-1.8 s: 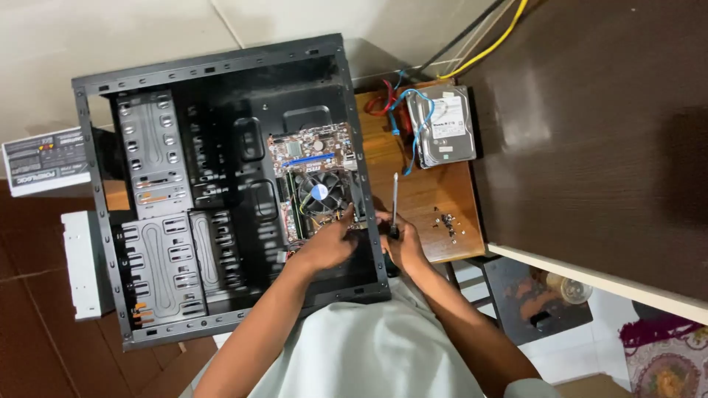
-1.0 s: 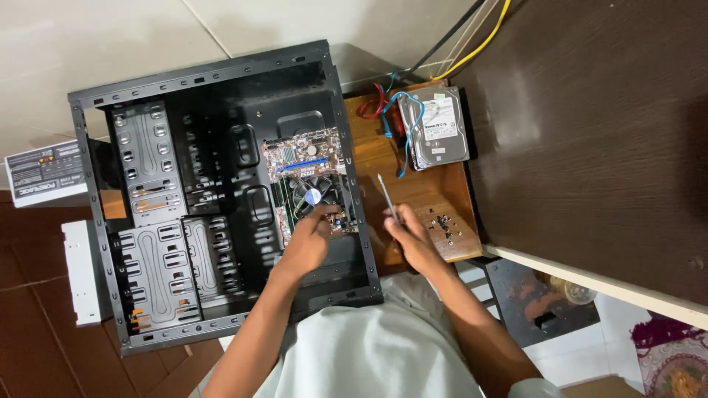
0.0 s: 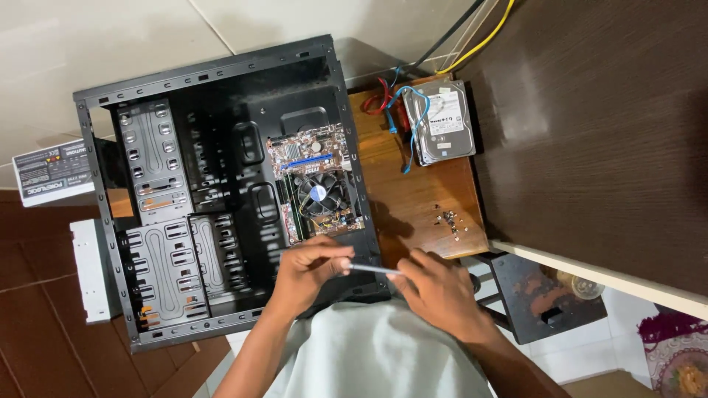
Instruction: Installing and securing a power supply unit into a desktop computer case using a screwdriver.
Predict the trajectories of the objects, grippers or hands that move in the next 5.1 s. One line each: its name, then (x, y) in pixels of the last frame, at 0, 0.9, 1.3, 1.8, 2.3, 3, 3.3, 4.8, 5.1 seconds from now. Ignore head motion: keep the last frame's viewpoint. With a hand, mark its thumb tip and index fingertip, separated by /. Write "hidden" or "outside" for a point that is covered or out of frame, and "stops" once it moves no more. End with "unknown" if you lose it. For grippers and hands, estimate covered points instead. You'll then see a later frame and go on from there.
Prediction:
green-handled screwdriver: (396, 272) (326, 275) (327, 274) (345, 266) (348, 269) (365, 274) (365, 274) (396, 264) (450, 223)
left hand: (349, 264)/(353, 251) (315, 275)/(318, 264) (302, 260)/(304, 262) (284, 251)/(286, 240) (297, 255)/(298, 241) (302, 227)/(304, 214) (300, 229)/(303, 216) (346, 220)/(346, 206) (406, 185)/(411, 181)
right hand: (396, 279)/(405, 275) (330, 277)/(339, 278) (329, 284)/(331, 273) (352, 276)/(353, 271) (354, 277)/(357, 278) (376, 220)/(371, 208) (381, 234)/(373, 209) (398, 285)/(389, 259) (446, 230)/(438, 220)

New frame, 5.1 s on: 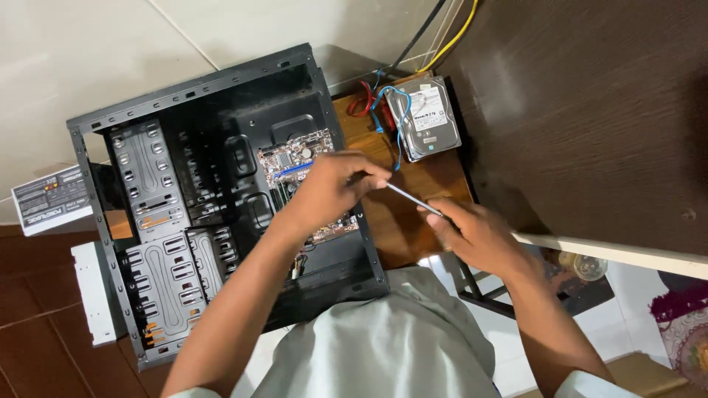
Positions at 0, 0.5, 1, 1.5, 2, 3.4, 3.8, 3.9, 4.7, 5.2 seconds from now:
green-handled screwdriver: (434, 211) (418, 222) (413, 220) (410, 221) (408, 215) (402, 201) (404, 202) (407, 199) (396, 215) (402, 217)
left hand: (387, 179)/(392, 174) (383, 196)/(388, 199) (377, 194)/(382, 195) (385, 195)/(390, 192) (392, 202)/(396, 202) (344, 231)/(349, 234) (350, 224)/(345, 237) (344, 230)/(348, 230) (345, 221)/(352, 220) (351, 220)/(359, 215)
right hand: (431, 219)/(424, 211) (425, 223)/(412, 216) (423, 230)/(421, 228) (420, 231)/(422, 232) (417, 218)/(418, 222) (403, 203)/(399, 205) (405, 205)/(397, 202) (407, 204)/(402, 204) (381, 235)/(382, 231) (382, 238)/(387, 233)

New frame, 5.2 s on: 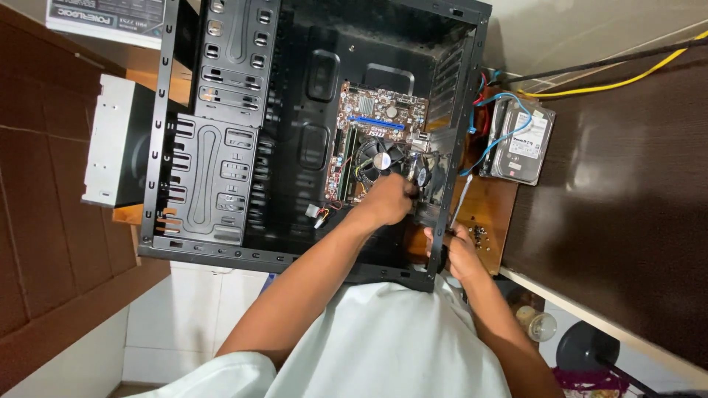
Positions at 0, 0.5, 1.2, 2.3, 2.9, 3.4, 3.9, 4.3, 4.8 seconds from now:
green-handled screwdriver: (454, 223) (456, 231) (474, 211) (483, 207) (478, 211) (479, 211) (472, 210) (483, 206) (479, 206)
left hand: (408, 202)/(414, 201) (403, 190)/(412, 188) (400, 194)/(408, 187) (412, 205)/(415, 202) (410, 201)/(408, 204) (416, 225)/(401, 216) (402, 220)/(393, 218) stops
right hand: (424, 233)/(430, 231) (457, 228)/(446, 231) (474, 225)/(478, 207) (489, 221)/(486, 203) (495, 234)/(494, 208) (497, 219)/(488, 203) (495, 235)/(497, 208) (514, 223)/(499, 201) (512, 220)/(506, 202)

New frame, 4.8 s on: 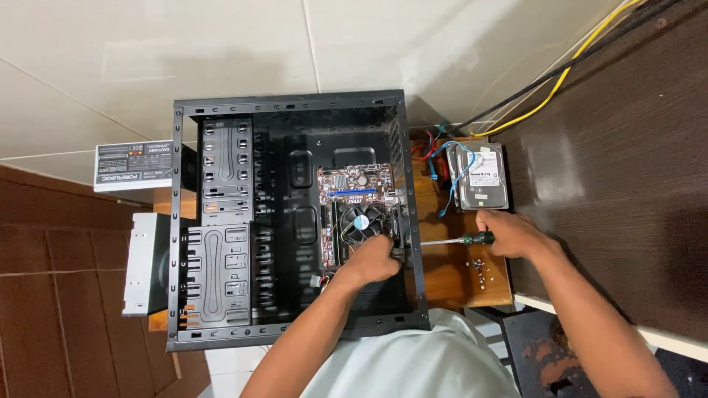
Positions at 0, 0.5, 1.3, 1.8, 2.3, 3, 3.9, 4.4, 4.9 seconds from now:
right hand: (493, 245)/(483, 230) (494, 246)/(477, 236) (488, 246)/(471, 238) (481, 249)/(480, 235) (485, 245)/(473, 239) (489, 252)/(477, 238) (482, 250)/(477, 237) (476, 254)/(467, 237) (484, 250)/(476, 237)

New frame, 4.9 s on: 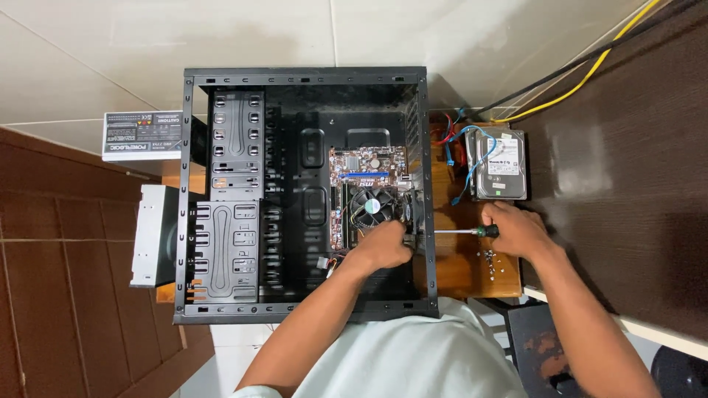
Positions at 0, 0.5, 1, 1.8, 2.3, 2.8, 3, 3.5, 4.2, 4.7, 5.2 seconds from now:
right hand: (499, 240)/(491, 227) (497, 243)/(480, 221) (494, 240)/(491, 225) (489, 241)/(490, 224) (496, 241)/(488, 229) (485, 246)/(486, 227) (492, 237)/(489, 225) stops

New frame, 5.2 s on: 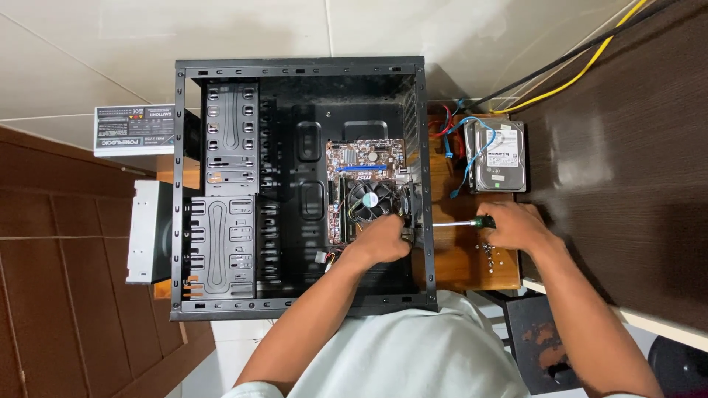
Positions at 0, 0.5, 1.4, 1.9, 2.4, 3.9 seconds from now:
green-handled screwdriver: (469, 223) (470, 225) (470, 224) (470, 227) (470, 226) (477, 238)
left hand: (401, 249)/(393, 251) (401, 250)/(392, 252) (402, 250)/(392, 252) (402, 250)/(391, 252) (401, 250)/(392, 251) (398, 231)/(403, 221)
right hand: (488, 233)/(481, 219) (495, 233)/(487, 218) (487, 233)/(485, 219) (484, 242)/(478, 219) (489, 234)/(486, 221) (466, 257)/(473, 252)

